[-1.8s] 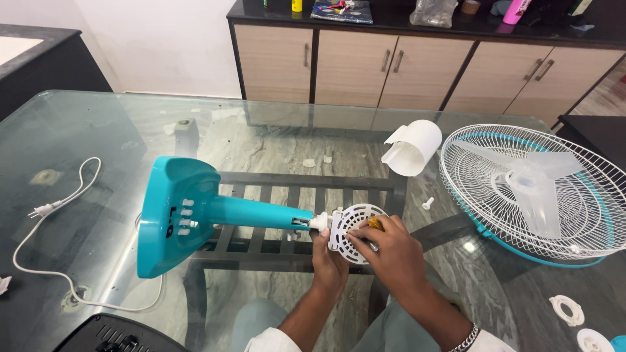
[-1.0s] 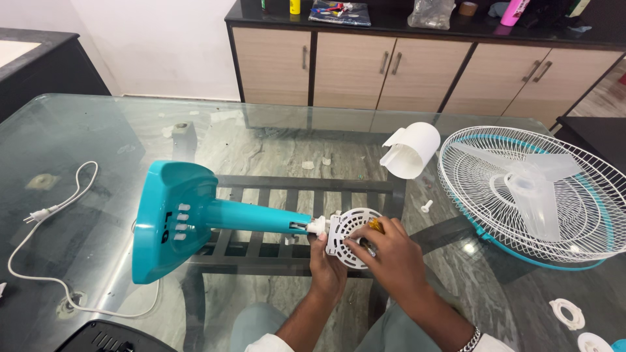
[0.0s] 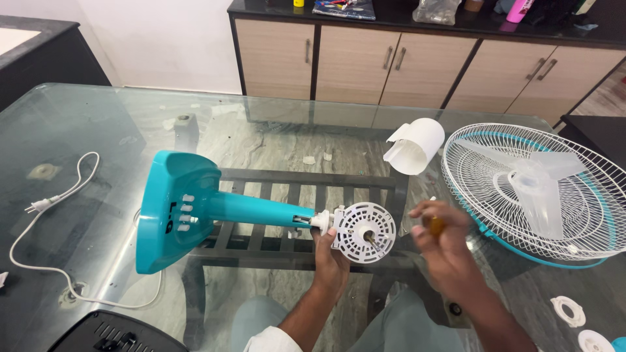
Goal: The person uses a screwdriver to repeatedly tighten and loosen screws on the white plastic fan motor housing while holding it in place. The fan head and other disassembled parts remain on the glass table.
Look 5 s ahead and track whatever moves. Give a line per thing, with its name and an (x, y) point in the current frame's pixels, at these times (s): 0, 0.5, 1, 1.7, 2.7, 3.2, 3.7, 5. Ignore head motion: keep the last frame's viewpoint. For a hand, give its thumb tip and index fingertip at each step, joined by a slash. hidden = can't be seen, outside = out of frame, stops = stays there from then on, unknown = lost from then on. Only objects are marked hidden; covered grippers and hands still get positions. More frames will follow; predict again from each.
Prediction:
yellow-handled screwdriver: (433, 225) (389, 256) (380, 255) (374, 252) (363, 239) (364, 240) (362, 237) (366, 243)
right hand: (416, 231)/(425, 206) (382, 272)/(390, 252) (377, 266)/(376, 249) (374, 265)/(371, 249) (369, 254)/(354, 224) (373, 250)/(365, 230) (370, 251)/(371, 238) (369, 263)/(380, 252)

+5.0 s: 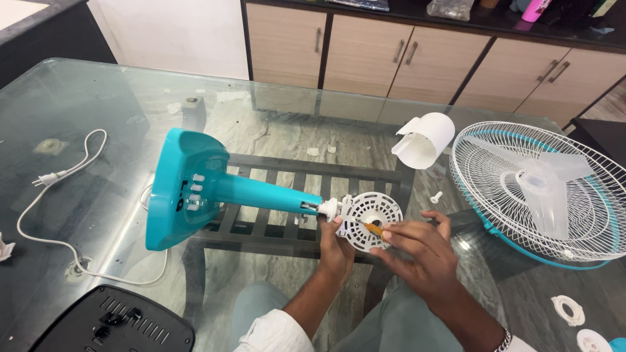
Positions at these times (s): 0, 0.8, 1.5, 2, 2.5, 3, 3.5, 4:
teal fan stand with white motor housing: (243, 191) (242, 191) (243, 190) (244, 189) (246, 192) (250, 187) stops
yellow-handled screwdriver: (377, 231) (375, 241) (373, 234) (387, 236) (440, 220) (414, 235) (392, 244) (393, 246)
left hand: (338, 220)/(333, 201) (337, 219)/(334, 201) (339, 219)/(336, 202) (342, 223)/(334, 201) (349, 224)/(335, 200) (348, 226)/(336, 201) (358, 232)/(342, 204) (356, 230)/(341, 203)
right hand: (378, 251)/(391, 239) (375, 259)/(385, 249) (372, 257)/(375, 240) (381, 248)/(398, 233) (422, 219)/(422, 214) (389, 262)/(411, 201) (367, 256)/(396, 209) (367, 260)/(392, 214)

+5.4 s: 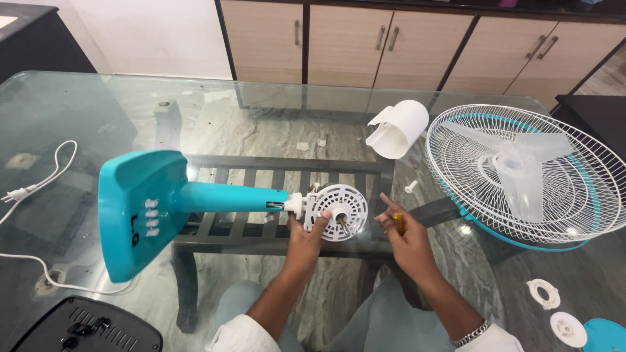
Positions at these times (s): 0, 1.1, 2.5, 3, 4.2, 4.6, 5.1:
teal fan stand with white motor housing: (210, 198) (217, 185) (217, 180) (217, 194) (224, 203) (227, 200) (228, 196)
yellow-handled screwdriver: (398, 221) (387, 215) (386, 217) (389, 218) (412, 178) (417, 185) (412, 186)
left hand: (325, 214)/(306, 202) (338, 232)/(309, 192) (332, 227)/(297, 191) (295, 207)/(306, 200) (305, 209)/(329, 203) (308, 210)/(333, 204) (303, 208)/(336, 202)
right hand: (383, 218)/(383, 195) (370, 217)/(363, 220) (368, 216)/(362, 213) (372, 215)/(365, 210) (404, 165)/(397, 161) (409, 172)/(402, 168) (401, 171)/(397, 164)

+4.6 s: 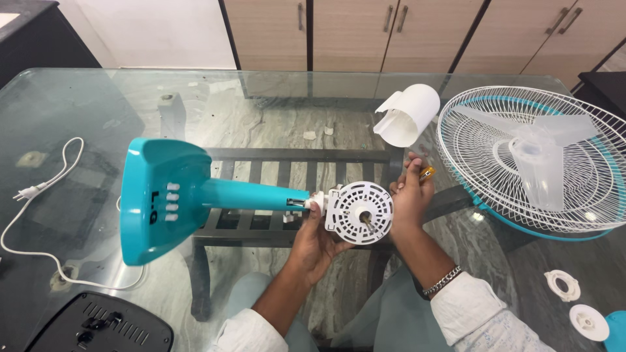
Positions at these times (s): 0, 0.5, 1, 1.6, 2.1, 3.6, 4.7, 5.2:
yellow-handled screwdriver: (425, 174) (421, 175) (423, 186) (401, 222) (383, 239) (376, 231) stops
right hand: (417, 160)/(410, 156) (409, 160)/(405, 152) (404, 173)/(402, 170) (383, 214)/(385, 204) (368, 237)/(371, 222) (361, 235)/(362, 223) (366, 239)/(363, 221) (363, 240)/(363, 224)

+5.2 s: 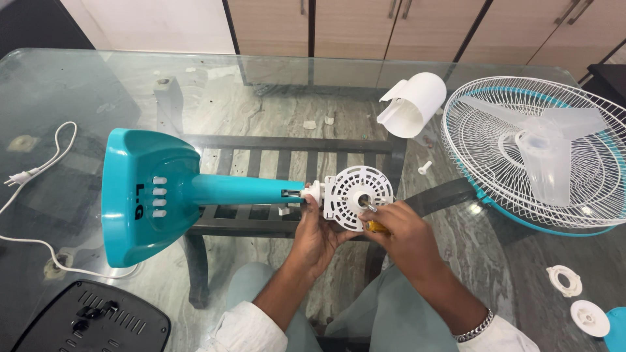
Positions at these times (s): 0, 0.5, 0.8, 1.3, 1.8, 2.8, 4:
yellow-handled screwdriver: (375, 225) (378, 217) (417, 185) (409, 191) (409, 194) (405, 204) (375, 240)
left hand: (306, 195)/(335, 185) (317, 199)/(327, 185) (325, 199)/(324, 184) (319, 197)/(327, 182) (309, 190)/(339, 187) (305, 195)/(334, 189) (302, 197)/(329, 190)
right hand: (365, 230)/(365, 214) (368, 223)/(371, 203) (404, 186)/(399, 189) (401, 188)/(389, 192) (398, 193)/(392, 196) (393, 201)/(387, 202) (361, 235)/(364, 222)

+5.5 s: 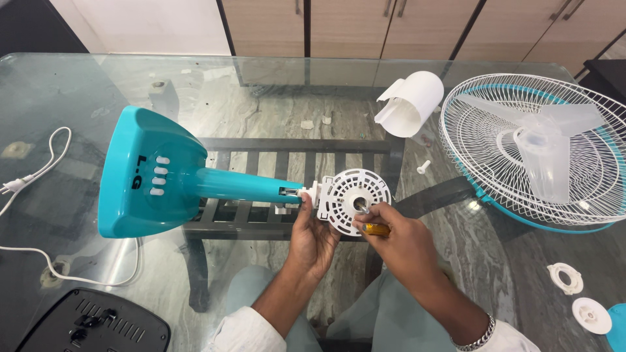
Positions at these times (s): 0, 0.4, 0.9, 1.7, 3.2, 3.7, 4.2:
yellow-handled screwdriver: (375, 229) (376, 227) (432, 239) (394, 248) (393, 234) stops
right hand: (359, 227)/(368, 214) (357, 228)/(374, 217) (431, 226)/(425, 219) (377, 249)/(380, 235) (385, 243)/(388, 235) stops

